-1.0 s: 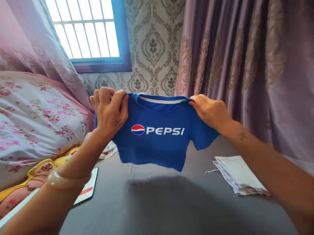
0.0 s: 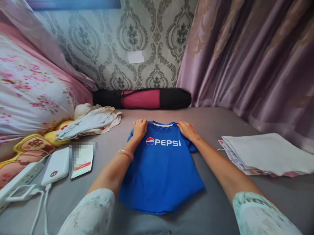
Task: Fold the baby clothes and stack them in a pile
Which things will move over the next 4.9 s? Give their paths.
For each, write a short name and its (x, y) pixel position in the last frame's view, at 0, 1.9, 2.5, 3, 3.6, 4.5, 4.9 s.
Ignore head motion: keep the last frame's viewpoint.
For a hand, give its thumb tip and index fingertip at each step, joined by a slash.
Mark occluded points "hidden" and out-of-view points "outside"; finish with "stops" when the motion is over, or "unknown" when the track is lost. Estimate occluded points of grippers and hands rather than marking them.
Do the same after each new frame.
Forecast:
blue Pepsi T-shirt: (161, 164) (158, 158) (160, 154) (160, 153) (158, 153) (158, 149) (159, 151)
left hand: (147, 123)/(147, 124) (138, 124)/(134, 125) (136, 126)/(133, 126) (135, 126)/(132, 124) (132, 125)/(130, 124) (127, 148)/(124, 145) (132, 184)/(132, 164)
right hand: (177, 124)/(178, 126) (185, 126)/(188, 126) (189, 126)/(190, 126) (190, 126)/(189, 126) (191, 127)/(190, 125) (197, 147)/(197, 143) (190, 183)/(184, 169)

